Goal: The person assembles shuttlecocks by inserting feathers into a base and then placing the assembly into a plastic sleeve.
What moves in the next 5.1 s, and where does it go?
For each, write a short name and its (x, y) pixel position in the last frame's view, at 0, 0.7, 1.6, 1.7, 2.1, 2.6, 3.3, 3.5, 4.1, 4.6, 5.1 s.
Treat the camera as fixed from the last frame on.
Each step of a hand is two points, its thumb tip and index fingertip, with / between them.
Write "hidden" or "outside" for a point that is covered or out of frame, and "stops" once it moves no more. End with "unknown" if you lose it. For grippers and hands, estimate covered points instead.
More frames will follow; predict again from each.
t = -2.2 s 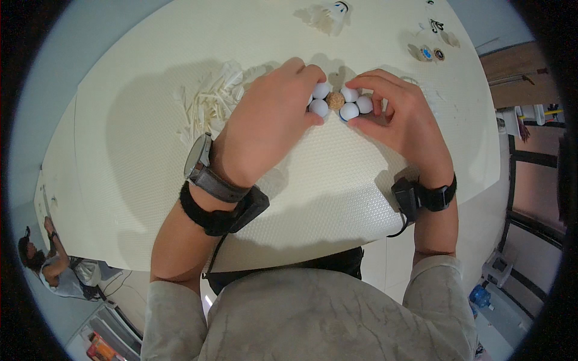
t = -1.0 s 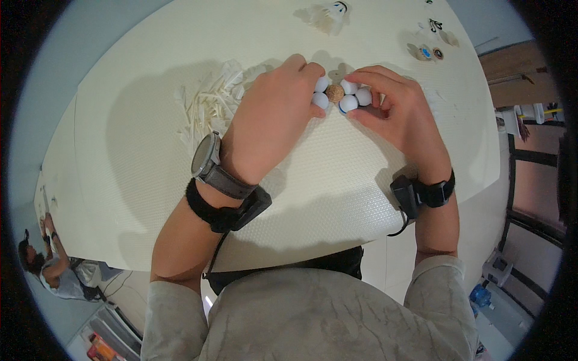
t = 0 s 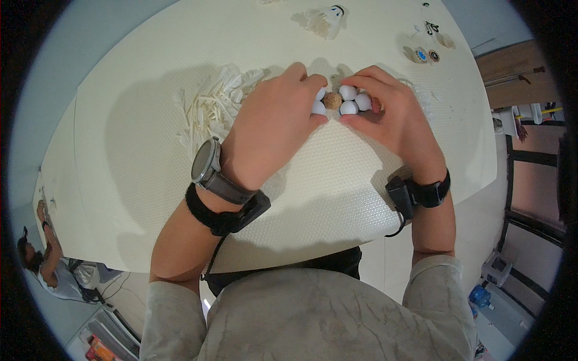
bunch of three white shuttlecock bases: (319, 103) (322, 134) (329, 115) stops
bunch of three white shuttlecock bases: (353, 101) (360, 130) (348, 114) stops
bare brown cork: (332, 100) (332, 100) (332, 100) (332, 100) (332, 100) (332, 100) (332, 100) (332, 100) (333, 68) stops
left hand: (318, 119)/(320, 87) (315, 149)/(321, 119) (326, 131)/(331, 97) (326, 134)/(330, 97) (324, 136)/(326, 95) (326, 142)/(336, 89) (327, 143)/(334, 92) (325, 141)/(334, 89) (327, 140)/(333, 93) (331, 141)/(339, 94) (328, 142)/(333, 95)
right hand: (346, 120)/(348, 86) (358, 150)/(349, 118) (343, 139)/(346, 101) (342, 137)/(346, 100) (347, 137)/(343, 91) (345, 146)/(334, 85) (350, 145)/(339, 82) (344, 147)/(335, 80) (348, 148)/(334, 79) (346, 146)/(334, 74) (348, 145)/(333, 72)

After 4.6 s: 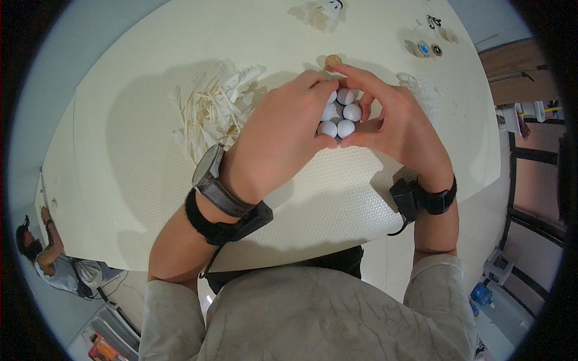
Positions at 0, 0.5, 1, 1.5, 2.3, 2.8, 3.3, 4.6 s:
right hand: (347, 144)/(333, 69) (348, 143)/(332, 67) (347, 137)/(339, 81) (350, 131)/(341, 80) (350, 132)/(343, 80) (351, 133)/(338, 77) (350, 132)/(349, 98) (352, 136)/(349, 106)

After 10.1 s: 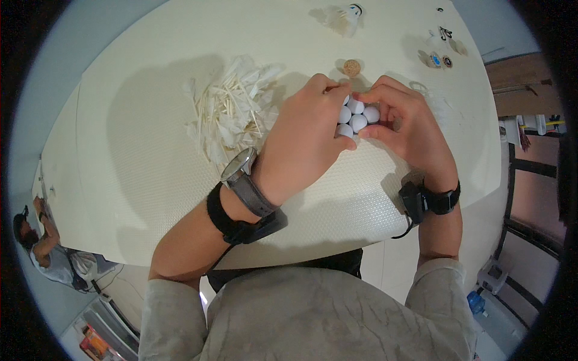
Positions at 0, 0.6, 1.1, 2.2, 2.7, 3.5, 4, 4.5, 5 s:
bunch of three white shuttlecock bases: (362, 115) (363, 113) (364, 116) (364, 132) (366, 132) (363, 112) (366, 100) (365, 115) (365, 114)
right hand: (362, 135)/(359, 102) (363, 136)/(357, 100) (365, 137)/(356, 101) (364, 150)/(365, 124) (363, 152)/(362, 123) (363, 134)/(361, 99) (360, 120)/(362, 82) (363, 139)/(362, 103) (360, 137)/(360, 102)

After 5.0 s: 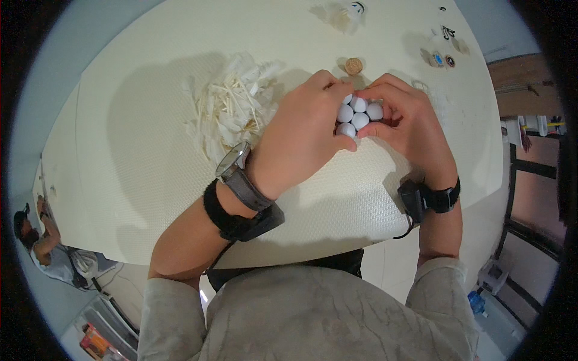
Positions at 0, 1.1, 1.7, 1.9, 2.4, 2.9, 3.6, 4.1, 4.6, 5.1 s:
bunch of three white shuttlecock bases: (345, 114) (347, 111) (344, 113) (344, 113) (342, 113) (341, 113) (342, 113) (341, 113) (346, 134) (346, 134)
bunch of three white shuttlecock bases: (365, 112) (365, 113) (363, 114) (363, 114) (363, 114) (362, 113) (363, 113) (363, 114) (363, 131) (363, 131)
left hand: (348, 142)/(354, 92) (347, 141)/(354, 90) (346, 149)/(356, 85) (343, 151)/(352, 81) (338, 145)/(339, 89) (338, 141)/(340, 91) (341, 142)/(341, 90) (338, 142)/(339, 87) (349, 111)/(339, 63) unknown
right hand: (360, 136)/(360, 100) (360, 136)/(365, 104) (368, 142)/(366, 87) (370, 146)/(366, 94) (364, 143)/(357, 94) (362, 135)/(358, 99) (362, 135)/(357, 99) (363, 137)/(357, 98) (374, 116)/(376, 84) (324, 129)/(316, 61)

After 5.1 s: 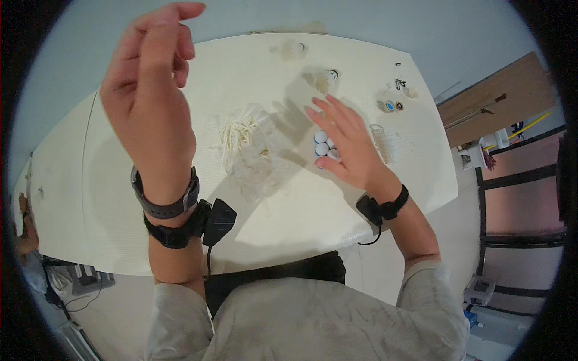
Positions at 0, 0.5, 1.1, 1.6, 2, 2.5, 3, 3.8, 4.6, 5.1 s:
bunch of three white shuttlecock bases: (332, 149) (332, 149) (332, 149) (332, 149) (332, 149) (332, 149) (332, 149) (347, 178) (345, 174) (237, 178)
left hand: (173, 27)/(191, 24) (76, 30)/(139, 5) (102, 35)/(141, 14) (93, 29)/(150, 11) (80, 27)/(150, 6) (97, 31)/(147, 6) (95, 37)/(145, 12) (109, 37)/(149, 31) (330, 82)/(312, 101) (289, 206)/(269, 212)
right hand: (312, 159)/(308, 114) (303, 152)/(295, 116) (309, 155)/(298, 117) (313, 171)/(310, 134) (374, 140)/(372, 99) (364, 183)/(360, 158) (370, 174)/(369, 163) (360, 183)/(363, 172) (352, 178)/(357, 168) (270, 181)/(265, 163)

